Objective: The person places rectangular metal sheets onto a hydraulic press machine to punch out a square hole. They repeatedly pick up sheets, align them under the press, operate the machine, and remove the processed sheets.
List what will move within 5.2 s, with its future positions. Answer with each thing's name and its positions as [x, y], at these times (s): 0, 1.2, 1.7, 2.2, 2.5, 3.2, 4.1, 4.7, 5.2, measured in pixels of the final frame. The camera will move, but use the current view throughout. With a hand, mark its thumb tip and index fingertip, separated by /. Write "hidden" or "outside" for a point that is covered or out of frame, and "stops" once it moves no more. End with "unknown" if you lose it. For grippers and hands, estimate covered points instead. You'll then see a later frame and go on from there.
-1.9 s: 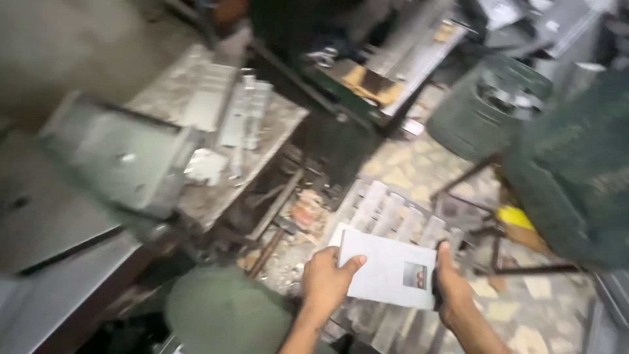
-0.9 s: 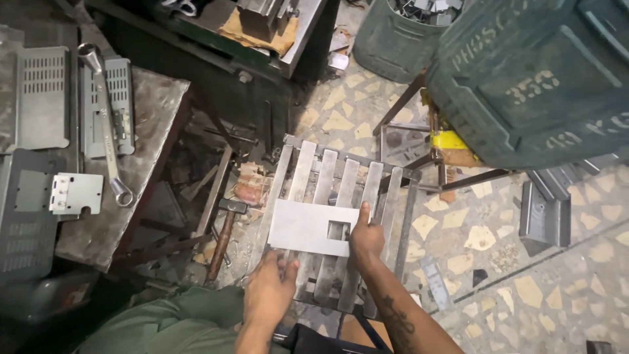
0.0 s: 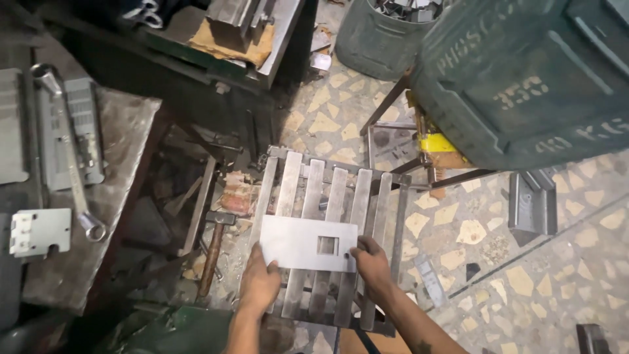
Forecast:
left hand: [273, 263]/[255, 242] [270, 258]/[246, 241] [273, 256]/[259, 252] [274, 256]/[262, 253] [274, 257]/[259, 250] [274, 253]/[257, 248] outside outside outside
right hand: [355, 248]/[359, 238] [325, 268]/[329, 232] [339, 269]/[325, 250] [320, 252]/[323, 232] [338, 225]/[334, 219] [375, 229]/[381, 221] [298, 220]/[293, 218] outside outside

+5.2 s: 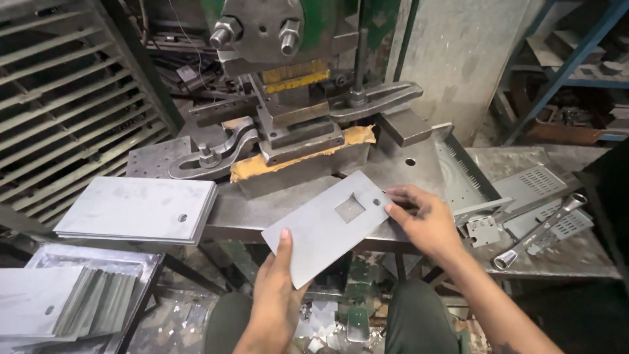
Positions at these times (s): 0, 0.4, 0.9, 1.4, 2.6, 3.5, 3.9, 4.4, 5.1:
stack of punched metal sheets: [327, 227] [338, 229] [360, 190] [357, 189] [358, 193] [377, 205] [493, 317] outside outside
left hand: [282, 234]/[299, 240] [298, 239]/[296, 234] [325, 212]/[315, 206] [320, 205]/[281, 179] [313, 210]/[299, 190] [334, 216]/[320, 211] [459, 293]/[450, 275] outside outside
right hand: [391, 208]/[390, 192] [381, 197]/[379, 180] [418, 186]/[417, 171] [406, 191]/[413, 153] [411, 190]/[415, 169] [436, 212]/[435, 192] outside/[554, 347] outside outside

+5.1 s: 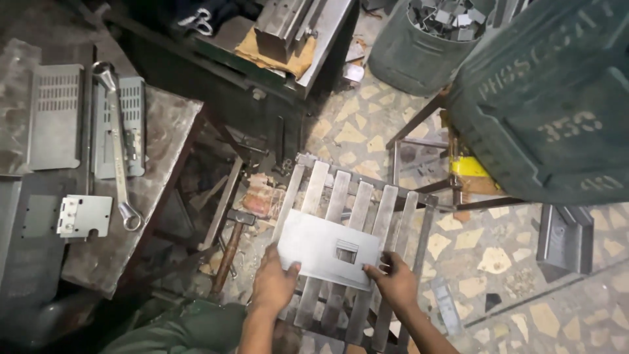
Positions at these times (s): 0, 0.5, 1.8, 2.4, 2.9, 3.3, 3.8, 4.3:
stack of punched metal sheets: [327, 250] [326, 257] [312, 256] [321, 264] [323, 262] [320, 262] [318, 261] [317, 267]
left hand: [298, 265]/[271, 243] [297, 275]/[277, 251] [285, 277]/[287, 278] [291, 285]/[290, 282] [282, 275]/[265, 253] [278, 278]/[269, 251] [285, 278]/[283, 275] [286, 288]/[288, 283]
right hand: [365, 267]/[384, 252] [358, 271]/[375, 256] [332, 304]/[340, 232] [308, 244]/[298, 228] [369, 275]/[374, 264] [365, 296]/[362, 263] [357, 256]/[363, 226] [346, 261]/[339, 248]

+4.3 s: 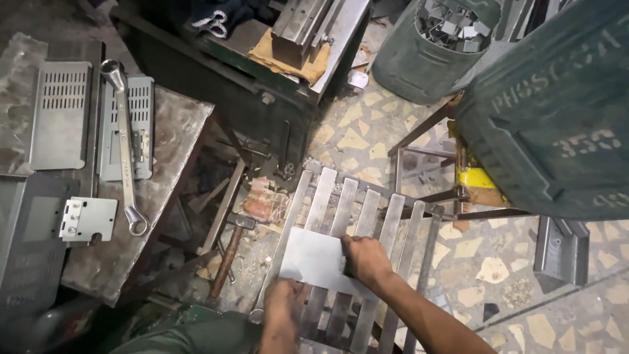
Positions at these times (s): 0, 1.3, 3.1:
stack of punched metal sheets: [324, 263] [332, 273] hidden
left hand: [294, 284]/[295, 279] [302, 304]/[298, 287] outside
right hand: [354, 257]/[347, 244] [324, 251]/[311, 238] unknown

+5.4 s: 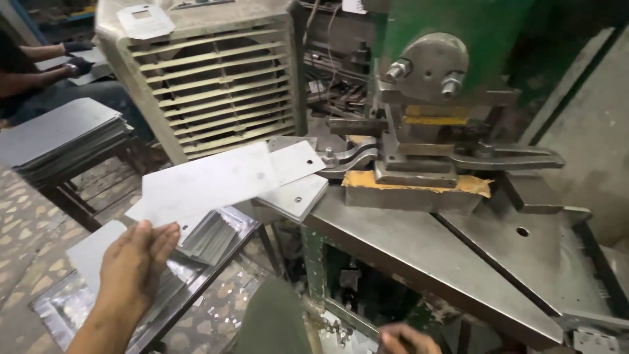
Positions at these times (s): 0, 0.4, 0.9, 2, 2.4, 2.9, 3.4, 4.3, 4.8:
rectangular metal sheet: [208, 184] [383, 195] [385, 165] [386, 166] [388, 165] [389, 161] [409, 251] [414, 254] [410, 251]
rectangular metal sheet: [293, 163] [293, 163] [293, 163] [293, 163] [293, 163] [293, 163] [293, 163] [274, 192] [307, 192]
left hand: [145, 224]/[157, 225] [314, 206]/[324, 207] [330, 175]/[338, 177] [334, 175]/[339, 176] [333, 176]/[339, 176] [337, 174]/[344, 175] [342, 271]/[347, 266] [217, 217]/[228, 221] [234, 212]/[237, 215]

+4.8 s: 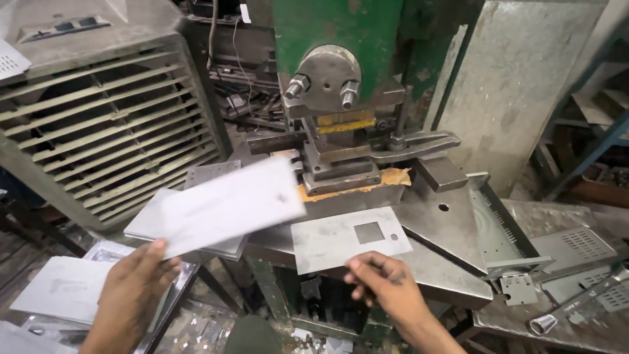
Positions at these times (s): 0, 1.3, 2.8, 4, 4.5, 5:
rectangular metal sheet: [350, 239] [342, 250] [342, 250] [342, 250] [342, 250] hidden
rectangular metal sheet: [231, 206] [318, 162] [320, 158] [349, 225] [351, 239] [348, 241]
rectangular metal sheet: [157, 218] [157, 218] [157, 218] [157, 218] [157, 218] [200, 222]
left hand: [160, 243]/[166, 245] [266, 182]/[271, 183] [265, 181]/[271, 180] [294, 259]/[296, 254] [299, 257]/[296, 258] [163, 199]/[146, 199]
right hand: [357, 262]/[348, 267] [351, 171]/[354, 183] [357, 170]/[358, 180] [373, 250]/[366, 256] [376, 249]/[373, 263] [388, 237]/[385, 253]

